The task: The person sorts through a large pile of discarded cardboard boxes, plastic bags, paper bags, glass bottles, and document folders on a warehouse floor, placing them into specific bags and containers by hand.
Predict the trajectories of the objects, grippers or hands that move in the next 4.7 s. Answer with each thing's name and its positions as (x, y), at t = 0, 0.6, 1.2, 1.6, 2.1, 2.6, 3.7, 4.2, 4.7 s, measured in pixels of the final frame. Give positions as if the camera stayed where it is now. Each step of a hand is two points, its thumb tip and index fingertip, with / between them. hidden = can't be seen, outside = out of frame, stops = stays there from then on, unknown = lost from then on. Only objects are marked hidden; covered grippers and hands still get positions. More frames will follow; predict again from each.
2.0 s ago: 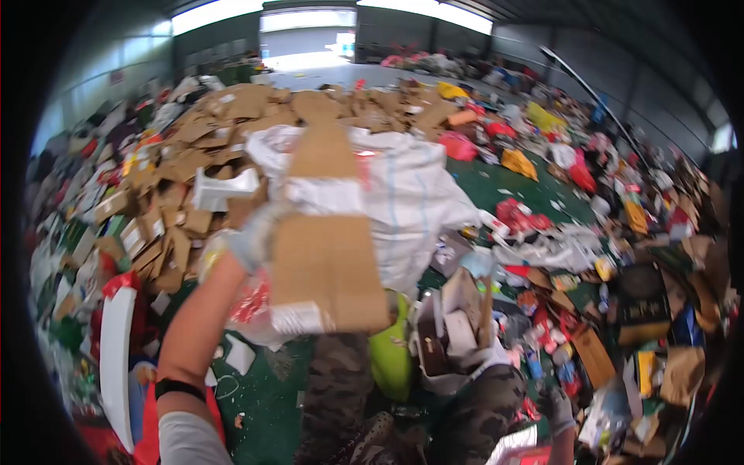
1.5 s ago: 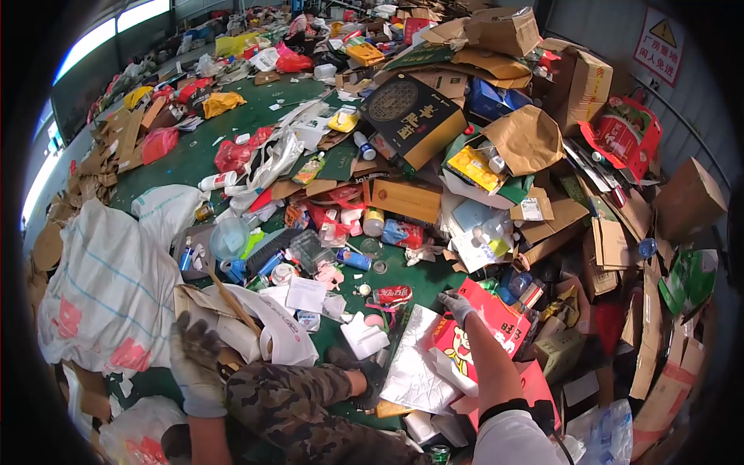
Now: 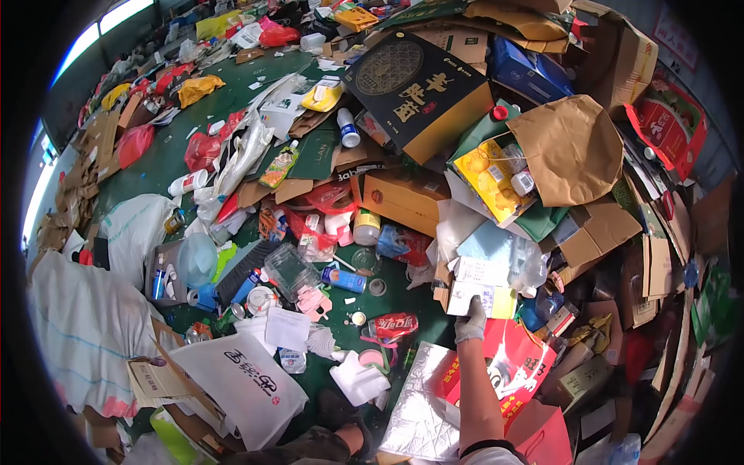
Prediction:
white papers with green card: hidden (417, 452) (395, 406) (391, 405) (381, 401) (395, 407) (463, 424) outside (166, 450)
light blue booklet: hidden (395, 428) (368, 425) (336, 443) (337, 447) outside stops
translucent plastic folder sleeves: hidden (360, 429) (335, 450) (313, 458) (325, 461) outside stops
white tote bag of cardboard: (227, 389) (227, 389) (227, 389) (227, 389) (227, 389) (227, 389) (227, 389) (202, 391) (210, 381)
lime green tote bag: (174, 436) (174, 436) (174, 436) (174, 436) (174, 436) (174, 436) (194, 453) (187, 443) (187, 443)

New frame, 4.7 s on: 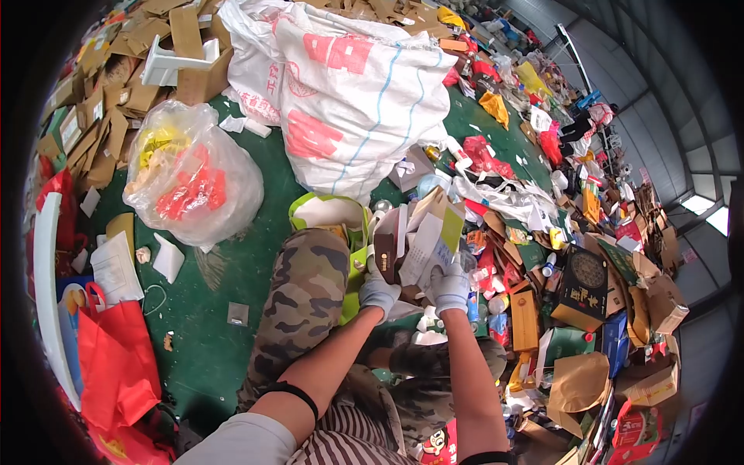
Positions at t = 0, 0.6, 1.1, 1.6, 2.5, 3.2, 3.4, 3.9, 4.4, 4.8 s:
light blue booklet: (522, 349) (522, 349) (522, 349) (504, 363) (504, 346) (505, 340) (505, 340) (505, 340) (505, 340) (473, 344)
translucent plastic folder sleeves: (505, 346) (505, 346) (505, 346) (494, 349) hidden (496, 350) (522, 344) (582, 320) (488, 244) (434, 213)
translucent plastic folder cover: hidden hidden hidden hidden (493, 326) (520, 318) (520, 318) (490, 320) (471, 320) (460, 320)
white tote bag of cardboard: (413, 250) (421, 289) (406, 276) (408, 273) (409, 272) (425, 270) (422, 295) stops
left hand: (397, 288)/(368, 254) (395, 321)/(375, 283) (380, 306)/(372, 274) (375, 302)/(365, 272) (371, 304)/(364, 273) (370, 283)/(369, 254) (467, 274)/(458, 244) (562, 305)/(544, 318) (506, 253)/(503, 253) (483, 233)/(479, 231)
right hand: (435, 269)/(449, 253) (395, 312)/(405, 306) (470, 389)/(464, 394) (440, 384)/(438, 390) (465, 350)/(461, 349) (434, 380)/(429, 375) (451, 377)/(455, 370) (523, 365)/(524, 353) (539, 321)/(531, 312) (459, 352)/(454, 352)

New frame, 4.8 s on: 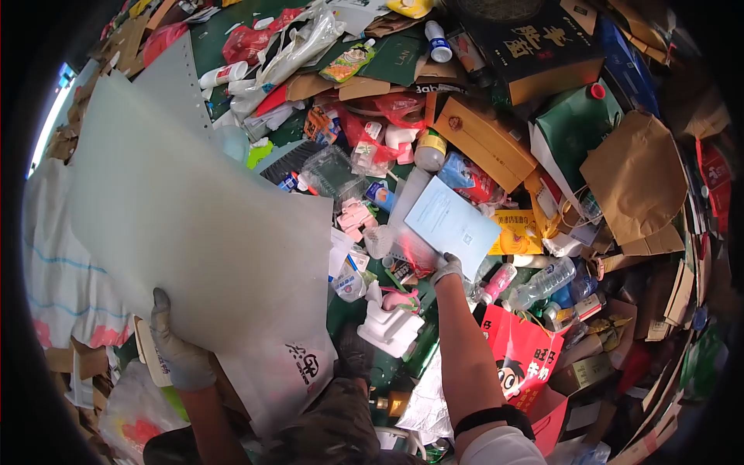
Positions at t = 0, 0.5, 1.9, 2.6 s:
light blue booklet: (452, 226) (461, 208) outside outside
translucent plastic folder sleeves: (198, 227) (178, 232) outside outside
left hand: (159, 291)/(171, 267) (161, 303)/(172, 287) outside outside
right hand: (445, 255)/(440, 258) (476, 222)/(476, 220) outside/(226, 457) outside

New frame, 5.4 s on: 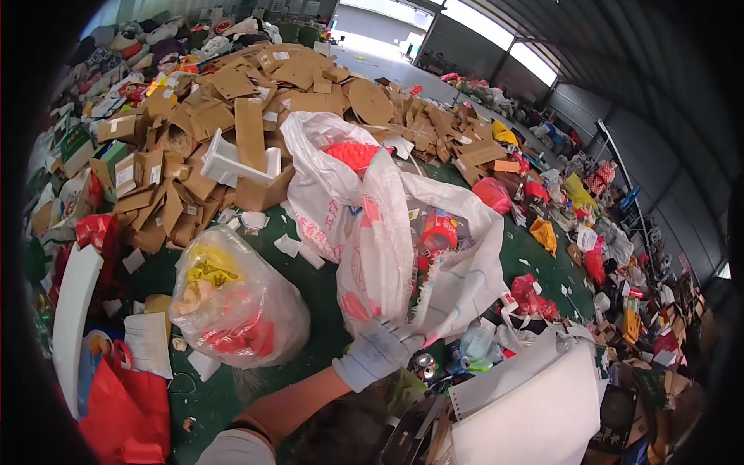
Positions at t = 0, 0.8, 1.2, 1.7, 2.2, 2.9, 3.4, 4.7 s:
translucent plastic folder sleeves: hidden (443, 399) (428, 158) (316, 144) (371, 209) hidden hidden hidden
white tote bag of cardboard: (424, 430) (424, 430) (424, 430) (424, 430) (424, 430) (439, 437) (430, 427) (429, 436)
white paper slip: hidden hidden hidden hidden hidden (480, 452) (480, 452) (471, 428)

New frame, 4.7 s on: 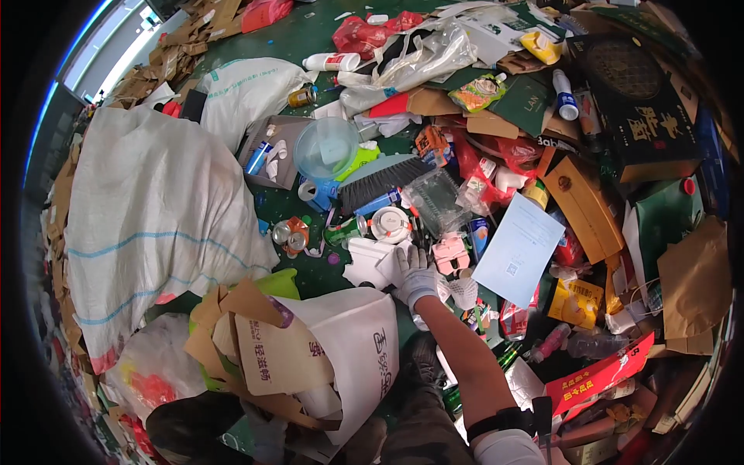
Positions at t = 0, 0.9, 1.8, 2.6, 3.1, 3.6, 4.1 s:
white tote bag of cardboard: (308, 355) (319, 408) (346, 450) (311, 456) (321, 381) (323, 360) (347, 373)
red cartoon paper bag: (599, 378) (599, 378) (599, 378) (599, 378) (599, 378) (598, 442) (598, 438)
white paper slip: (399, 265) outside hidden hidden hidden hidden hidden
left hand: (283, 407)/(245, 384) (324, 416)/(276, 384) (288, 430)/(290, 425) (263, 410)/(260, 396) (277, 377)/(265, 354) (260, 364)/(267, 346) (266, 375)/(264, 358)
right hand: (399, 284)/(404, 249) (295, 456)/(255, 437) (346, 439)/(342, 420) (278, 441)/(273, 425) (564, 388)/(571, 361) (560, 460)/(567, 451) (577, 312)/(580, 293)

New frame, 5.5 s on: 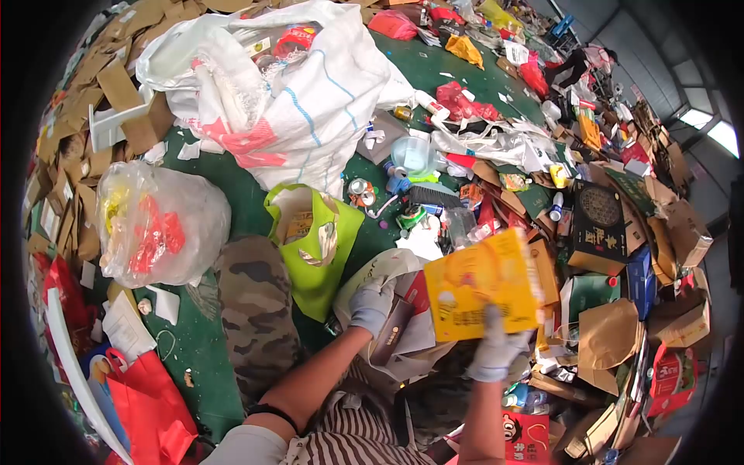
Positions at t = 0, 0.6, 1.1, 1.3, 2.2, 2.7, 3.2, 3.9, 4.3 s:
white tote bag of cardboard: (395, 320) (359, 301) (378, 304) (387, 301) (385, 302) (377, 287) (395, 273) (392, 282) (400, 293)
yellow carton: (482, 287) (426, 289) (466, 262) (454, 244) (408, 273) hidden hidden hidden hidden
left hand: (392, 281)/(384, 279) (389, 259)/(385, 252) (418, 288)/(418, 283) (406, 278)/(401, 277) (389, 281)/(383, 285) (368, 293)/(366, 299) (380, 307)/(376, 310) (344, 314)/(340, 305) (381, 264)/(369, 257)
right hand: (499, 313)/(524, 296) (424, 307)/(445, 296) (461, 269)/(478, 263) (447, 249)/(458, 249) (408, 271)/(433, 235) (374, 270)/(384, 248) (376, 266)/(381, 263) (328, 294)/(333, 274) (434, 356)/(435, 339)

